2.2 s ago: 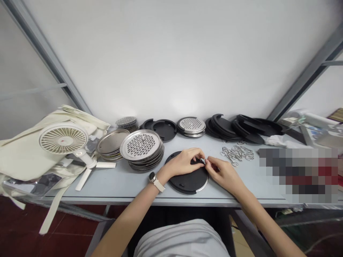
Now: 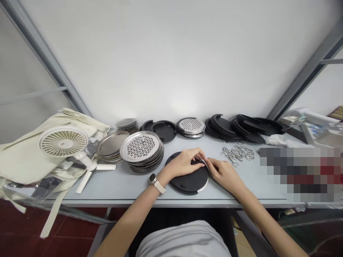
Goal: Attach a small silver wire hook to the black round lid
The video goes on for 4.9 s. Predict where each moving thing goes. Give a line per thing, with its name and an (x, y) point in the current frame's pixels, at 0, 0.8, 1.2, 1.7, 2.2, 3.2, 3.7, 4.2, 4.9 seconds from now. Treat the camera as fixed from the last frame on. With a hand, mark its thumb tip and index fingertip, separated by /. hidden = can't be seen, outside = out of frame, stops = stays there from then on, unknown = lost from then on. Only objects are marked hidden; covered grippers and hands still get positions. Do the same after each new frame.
left hand: (205, 166)/(206, 160) (204, 165)/(205, 160) (201, 158)/(205, 159) (199, 156)/(203, 158) (206, 164)/(205, 161) (203, 165)/(207, 159) stops
right hand: (205, 161)/(206, 170) (205, 160)/(206, 170) (206, 160)/(209, 171) (205, 161)/(209, 169) (206, 163)/(210, 171) (205, 162)/(210, 172) (205, 162)/(210, 169) (206, 162)/(210, 169) (208, 161)/(213, 169)

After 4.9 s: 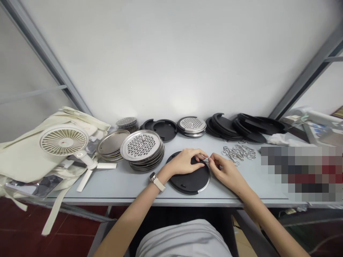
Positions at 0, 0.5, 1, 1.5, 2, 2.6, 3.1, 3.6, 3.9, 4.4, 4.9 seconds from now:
left hand: (204, 166)/(209, 159) (203, 166)/(209, 158) (204, 166)/(208, 158) (203, 164)/(207, 162) (201, 155)/(204, 154) (206, 167)/(208, 159) stops
right hand: (209, 161)/(214, 168) (207, 161)/(207, 167) (205, 159)/(204, 167) (205, 163)/(210, 170) (207, 164)/(213, 170) (208, 162)/(209, 172) (208, 163)/(211, 172) (206, 163)/(211, 171) (207, 163)/(211, 171) (210, 160)/(216, 169) (206, 162)/(204, 168)

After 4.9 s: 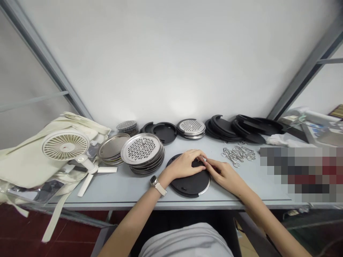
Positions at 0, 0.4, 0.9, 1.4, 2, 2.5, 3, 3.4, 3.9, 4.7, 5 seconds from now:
right hand: (205, 164)/(204, 170) (206, 165)/(209, 173) (207, 162)/(213, 172) (205, 164)/(207, 173) (206, 164)/(210, 173) (206, 164)/(206, 172) (205, 164)/(208, 174) (206, 164)/(209, 173) (206, 163)/(211, 173) (205, 163)/(206, 171) (206, 164)/(209, 174)

